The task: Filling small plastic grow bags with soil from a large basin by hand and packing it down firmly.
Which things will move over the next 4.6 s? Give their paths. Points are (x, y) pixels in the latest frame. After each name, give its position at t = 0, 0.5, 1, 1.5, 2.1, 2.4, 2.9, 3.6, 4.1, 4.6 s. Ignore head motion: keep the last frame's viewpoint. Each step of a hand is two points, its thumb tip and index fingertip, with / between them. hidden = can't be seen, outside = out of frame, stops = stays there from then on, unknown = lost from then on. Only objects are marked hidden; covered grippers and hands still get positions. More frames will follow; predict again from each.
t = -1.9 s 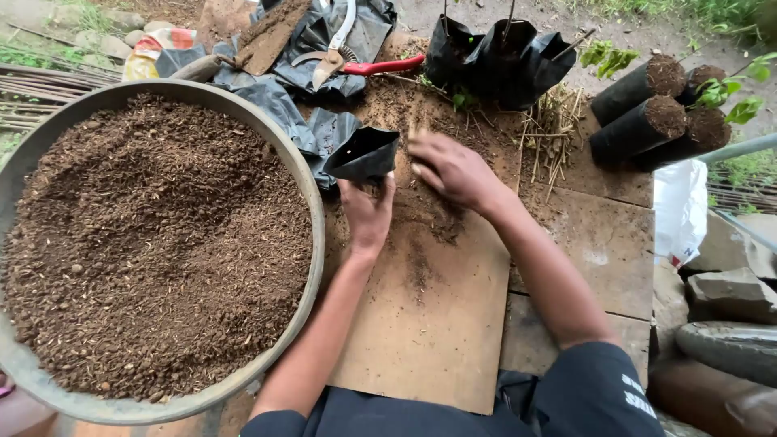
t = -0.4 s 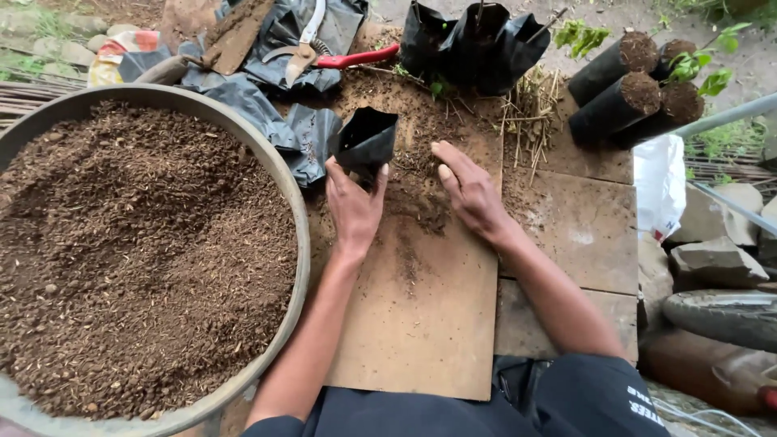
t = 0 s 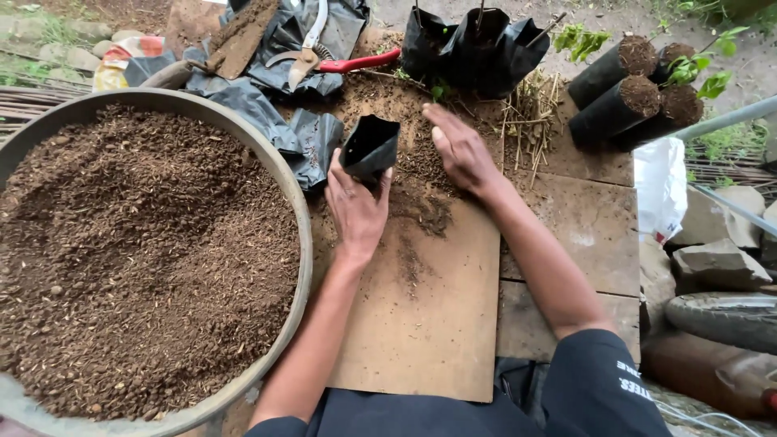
small black plastic grow bag: (369, 148) (379, 152) (382, 152) (385, 156) (376, 164) (384, 154) (384, 155) (378, 160) (384, 155) (386, 154)
left hand: (392, 171)/(341, 153) (393, 179)/(352, 156) (394, 187)/(358, 160) stops
right hand: (437, 130)/(421, 112) (430, 161)/(411, 146) (453, 162)/(437, 144) (433, 188)/(428, 178) (386, 151)/(369, 135) (454, 207)/(455, 165) (435, 187)/(409, 171) (389, 148)/(374, 136) (401, 195)/(405, 167) (429, 192)/(426, 159)

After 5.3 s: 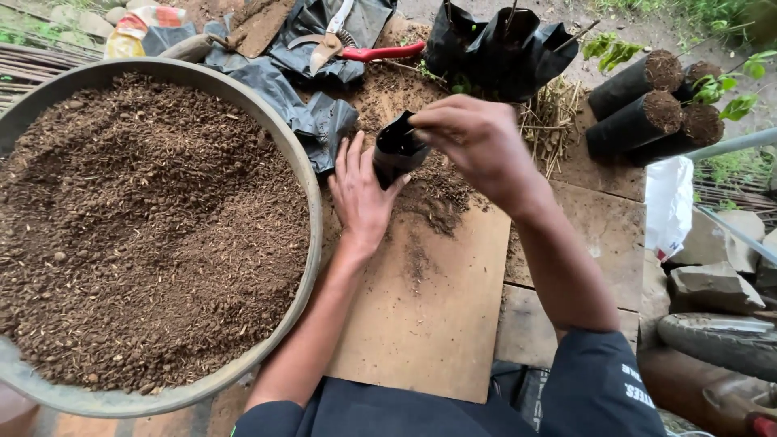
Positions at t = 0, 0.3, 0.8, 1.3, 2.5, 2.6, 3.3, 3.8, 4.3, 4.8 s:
right hand: (420, 134)/(410, 124) (453, 151)/(447, 131) (453, 199)/(438, 179) (446, 201)/(441, 192) (447, 183)/(443, 175) (430, 185)/(426, 173) (439, 197)/(431, 183) (437, 146)/(436, 135) (476, 141)/(469, 127) (460, 181)/(456, 175)

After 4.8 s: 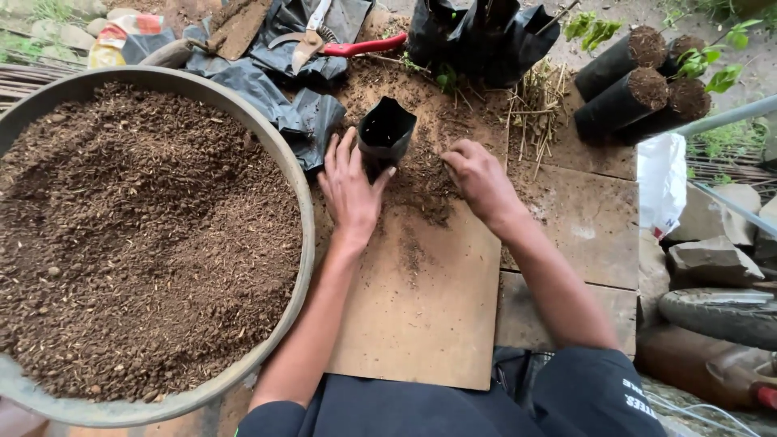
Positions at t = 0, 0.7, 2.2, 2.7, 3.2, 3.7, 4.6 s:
small black plastic grow bag: (385, 135) (383, 136) (389, 132) (399, 132) (398, 134) (403, 133) (380, 133)
left hand: (394, 173)/(369, 141) (392, 175)/(361, 138) (385, 169)/(361, 136) (377, 167)/(370, 137) (372, 166)/(372, 147) (374, 164)/(370, 136) (54, 251)/(54, 222)
right hand: (449, 170)/(446, 165) (436, 120)/(431, 110) (419, 144)/(427, 94) (399, 170)/(409, 115) (412, 161)/(403, 129) (408, 170)/(405, 125) (231, 199)/(205, 165)

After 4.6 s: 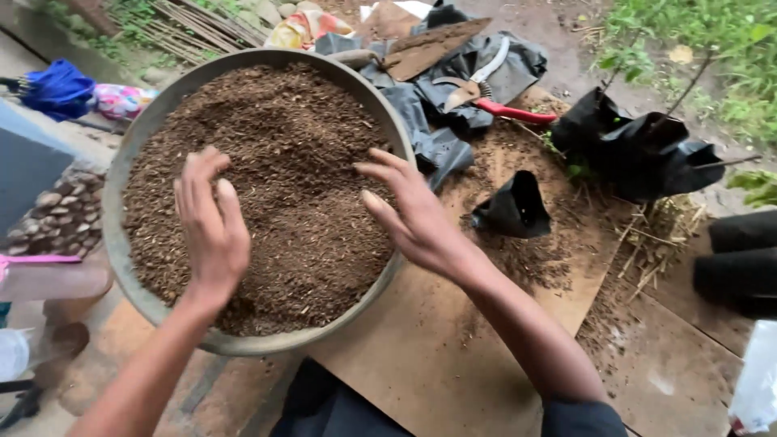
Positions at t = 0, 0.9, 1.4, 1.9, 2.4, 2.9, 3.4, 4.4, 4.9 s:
left hand: (221, 184)/(227, 161) (269, 158)/(276, 145) (439, 225)/(439, 204) (487, 265)/(479, 232) (493, 240)/(494, 175) (507, 235)/(505, 171) (516, 235)/(505, 165) (512, 237)/(508, 181) (511, 231)/(509, 168)
right hand: (366, 203)/(358, 167) (292, 147)/(292, 141) (464, 221)/(454, 205) (514, 256)/(512, 235) (529, 285)/(537, 247) (523, 324)/(532, 276) (527, 337)/(504, 307) (557, 201)/(558, 173) (503, 286)/(504, 257)

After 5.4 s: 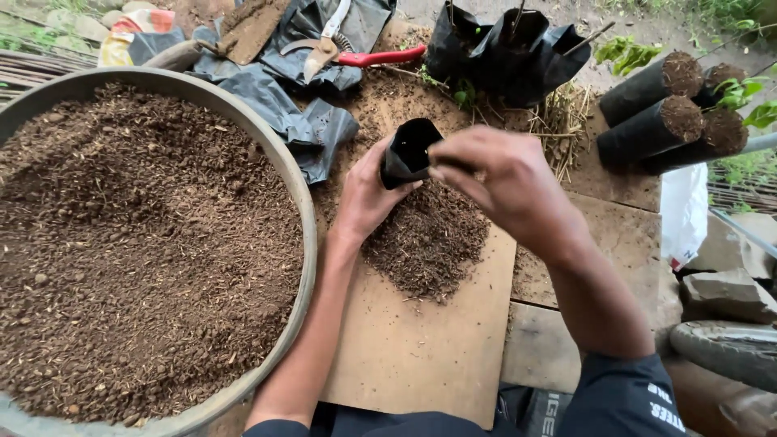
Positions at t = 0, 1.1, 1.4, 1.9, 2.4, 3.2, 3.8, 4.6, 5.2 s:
small black plastic grow bag: (409, 153) (412, 150) (407, 149) (409, 150) (413, 152) (399, 139) (408, 148) stops
left hand: (423, 186)/(401, 132) (365, 164)/(391, 115) (367, 177)/(393, 121) (416, 188)/(390, 119) (416, 186)/(385, 118) (420, 176)/(381, 116) (421, 187)/(381, 122) (348, 166)/(368, 109) (320, 158)/(381, 114)
right hand: (438, 171)/(428, 161) (428, 216)/(426, 204) (439, 175)/(429, 164) (479, 157)/(461, 135) (440, 235)/(431, 216) (450, 150)/(446, 136) (430, 203)/(422, 199) (438, 181)/(424, 177) (394, 231)/(388, 233)

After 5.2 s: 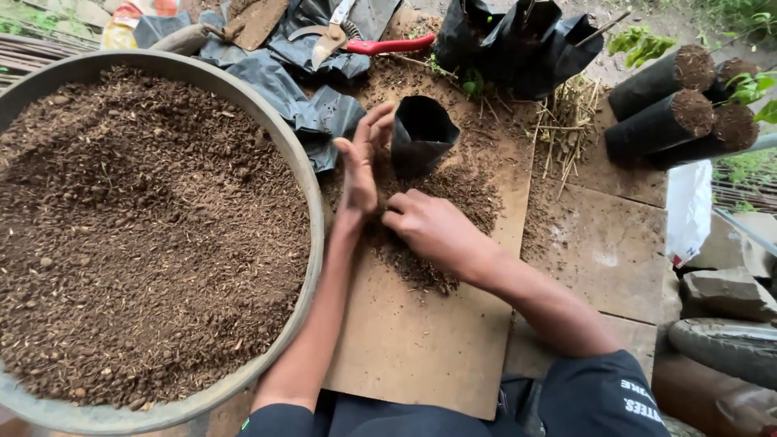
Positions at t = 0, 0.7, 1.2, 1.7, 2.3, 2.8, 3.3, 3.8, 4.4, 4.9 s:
left hand: (329, 146)/(391, 102) (386, 158)/(421, 114) (424, 172)/(401, 105) (429, 183)/(407, 111) (426, 179)/(405, 106) (431, 181)/(396, 104) (345, 156)/(380, 100) (299, 155)/(364, 103) (352, 161)/(411, 107) (420, 170)/(403, 107)
right hand: (401, 221)/(396, 223) (439, 129)/(426, 110) (434, 252)/(424, 219) (442, 201)/(432, 194) (464, 174)/(463, 141) (449, 238)/(440, 222) (454, 147)/(442, 132) (374, 254)/(370, 224) (417, 269)/(395, 211) (423, 220)/(411, 219)

